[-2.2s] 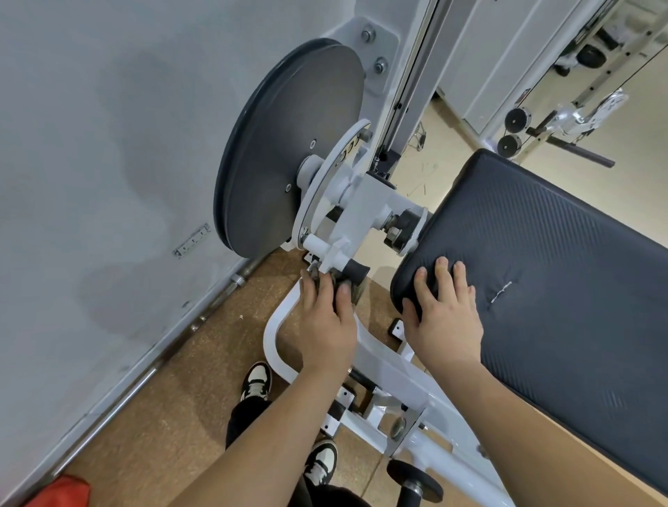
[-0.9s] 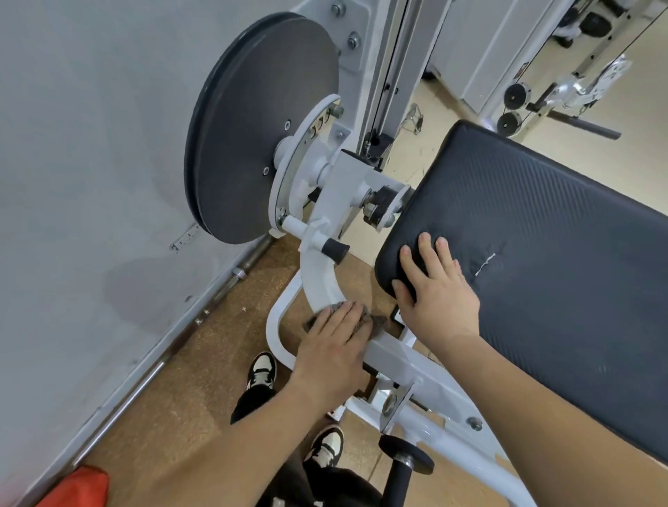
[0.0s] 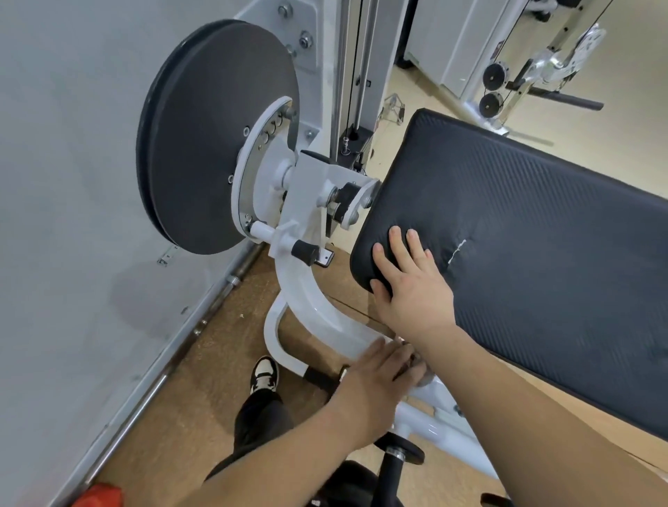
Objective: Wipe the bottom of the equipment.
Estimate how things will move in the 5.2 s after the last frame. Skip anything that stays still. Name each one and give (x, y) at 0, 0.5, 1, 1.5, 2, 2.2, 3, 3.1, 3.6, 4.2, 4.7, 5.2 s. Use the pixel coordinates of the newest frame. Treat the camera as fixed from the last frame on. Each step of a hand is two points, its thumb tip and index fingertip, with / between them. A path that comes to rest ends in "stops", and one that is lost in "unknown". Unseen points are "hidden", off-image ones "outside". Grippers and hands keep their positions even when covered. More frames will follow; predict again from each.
gray cleaning cloth: (413, 364) (404, 357) (369, 345) (323, 311) (330, 336) (276, 248) (300, 303) (317, 331) (262, 357) (170, 343) (252, 341) (304, 341)
left hand: (388, 400)/(414, 364) (380, 394)/(401, 359) (349, 375)/(354, 351) (327, 338)/(327, 314) (314, 349)/(319, 325) (267, 272)/(271, 245) (324, 324)/(310, 311) (330, 351)/(328, 343) (261, 343)/(252, 324) (168, 354)/(173, 332) (250, 337)/(248, 338) (305, 334)/(304, 335)
right hand: (378, 280)/(380, 248) (379, 281)/(381, 247) (373, 277)/(378, 245) (376, 281)/(379, 250) (368, 276)/(374, 250) (363, 266)/(383, 227) (363, 264)/(385, 216) (362, 263)/(384, 215) (294, 324)/(294, 336) (181, 338)/(184, 343) (257, 329)/(258, 336) (327, 335)/(326, 341)

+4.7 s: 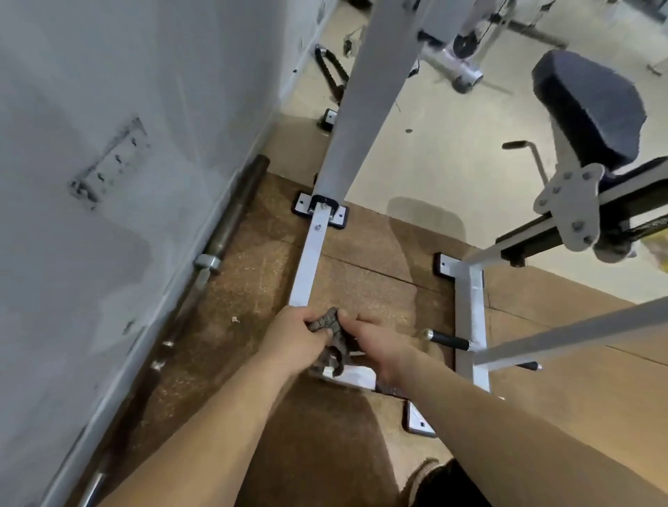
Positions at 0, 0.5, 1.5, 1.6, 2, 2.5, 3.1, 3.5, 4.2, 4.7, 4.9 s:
gray cleaning cloth: (332, 339) (380, 326) (428, 297) (427, 296) (451, 274) (468, 283) (461, 278) (463, 278) (465, 297) (462, 286) (467, 273)
left hand: (328, 332)/(327, 335) (379, 315)/(377, 317) (425, 293)/(427, 288) (425, 290)/(427, 287) (450, 273)/(455, 266) (463, 286)/(469, 279) (475, 290)/(479, 280) (476, 289)/(476, 276) (468, 304)/(479, 295) (468, 296)/(477, 284) (472, 280)/(478, 267)
right hand: (335, 314)/(333, 329) (407, 310)/(404, 320) (429, 313)/(437, 331) (429, 314)/(436, 331) (440, 314)/(448, 332) (437, 322)/(447, 334) stops

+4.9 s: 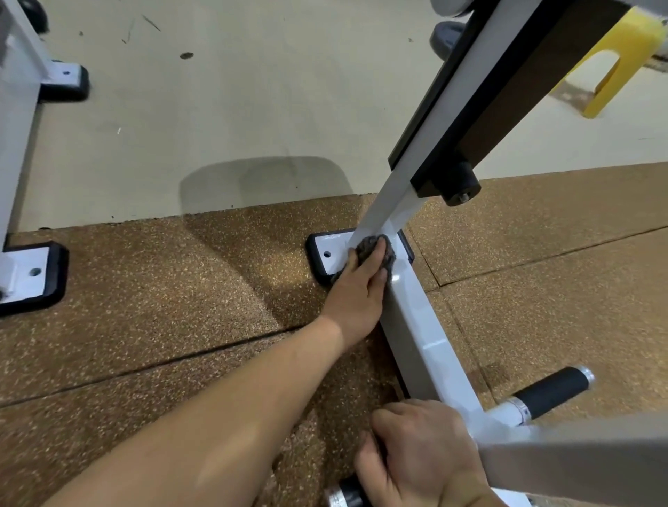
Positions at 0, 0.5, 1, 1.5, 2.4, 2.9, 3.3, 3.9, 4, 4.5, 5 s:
gray cleaning cloth: (372, 256) (375, 276) (381, 287) (408, 326) (399, 345) (394, 473) outside outside outside outside outside
left hand: (386, 267)/(385, 235) (394, 290)/(398, 257) (394, 303)/(397, 269) (414, 351)/(414, 307) (423, 364)/(433, 332) (414, 466)/(424, 423) outside outside outside outside outside
right hand: (358, 439)/(391, 448) (351, 434)/(381, 442) (357, 435)/(395, 457) outside/(446, 491) outside/(435, 469) (431, 488)/(410, 498) outside outside outside outside outside

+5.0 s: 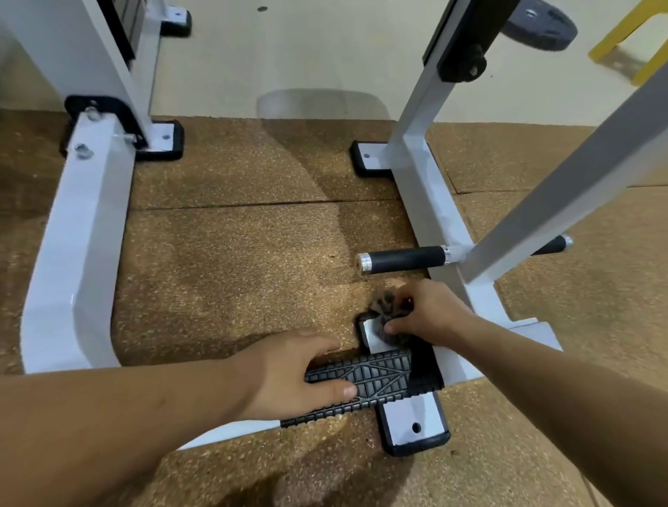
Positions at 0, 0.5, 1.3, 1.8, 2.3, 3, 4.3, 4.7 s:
gray cleaning cloth: (388, 314) (377, 317) (362, 325) (467, 318) (540, 314) (524, 330) (512, 305) (524, 309)
left hand: (355, 387)/(347, 334) (357, 389)/(363, 340) (371, 416)/(388, 345) (400, 401)/(413, 330) (432, 398)/(443, 329) stops
right hand: (383, 330)/(391, 311) (372, 329)/(381, 319) (361, 335)/(370, 327) (459, 314)/(481, 318) (531, 348)/(526, 324) (488, 369)/(491, 330) (470, 337)/(467, 302) (494, 336)/(500, 298)

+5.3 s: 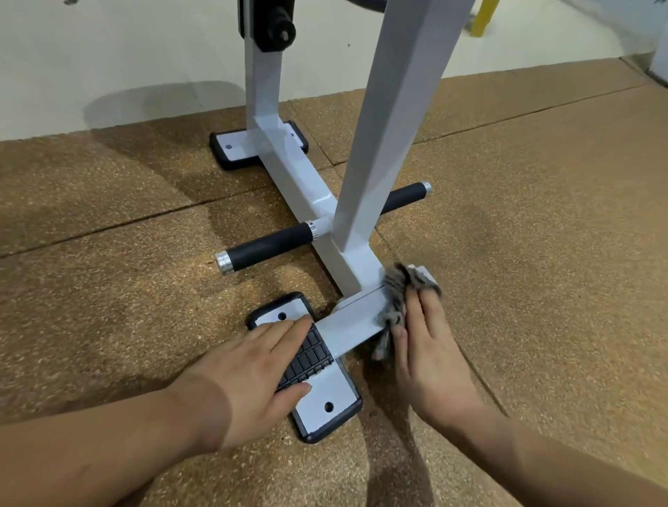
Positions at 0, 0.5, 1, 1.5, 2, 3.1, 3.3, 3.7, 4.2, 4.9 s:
gray cleaning cloth: (403, 295) (404, 313) (387, 307) (405, 297) (413, 301) (339, 388) (296, 434) (252, 363) (279, 315) (282, 328)
left hand: (316, 385)/(318, 309) (316, 376)/(315, 304) (310, 383)/(312, 309) (313, 376)/(312, 309) (311, 368)/(311, 310) (273, 381)/(292, 328) (266, 398)/(287, 340) (234, 372)/(265, 307) (256, 322)/(287, 299) (263, 338)/(287, 326)
right hand: (400, 322)/(411, 284) (377, 323)/(397, 318) (365, 305)/(419, 301) (380, 294)/(429, 297) (397, 295)/(431, 303) (319, 399)/(343, 355) (297, 405)/(293, 427) (281, 320)/(265, 347) (284, 341)/(290, 322) (290, 342)/(318, 304)

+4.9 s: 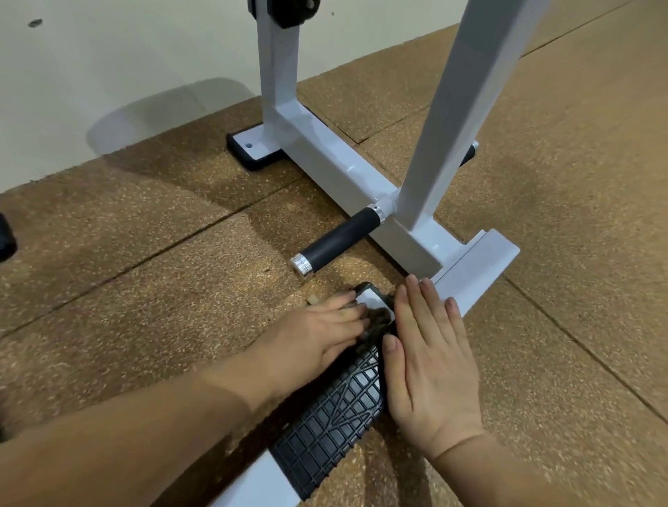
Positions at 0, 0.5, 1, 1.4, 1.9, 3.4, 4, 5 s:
gray cleaning cloth: (365, 322) (325, 362) (199, 503) outside outside outside outside outside
left hand: (350, 336)/(367, 319) (312, 363)/(315, 372) (153, 496)/outside outside/(234, 485) outside/(203, 497) (280, 472)/(250, 454) (262, 499)/(238, 464) outside
right hand: (392, 334)/(404, 290) (380, 339)/(390, 294) (280, 399)/(323, 429) (279, 385)/(322, 415) (286, 384)/(311, 407) (305, 442)/(293, 407) (304, 441)/(293, 407) (267, 430)/(303, 420)

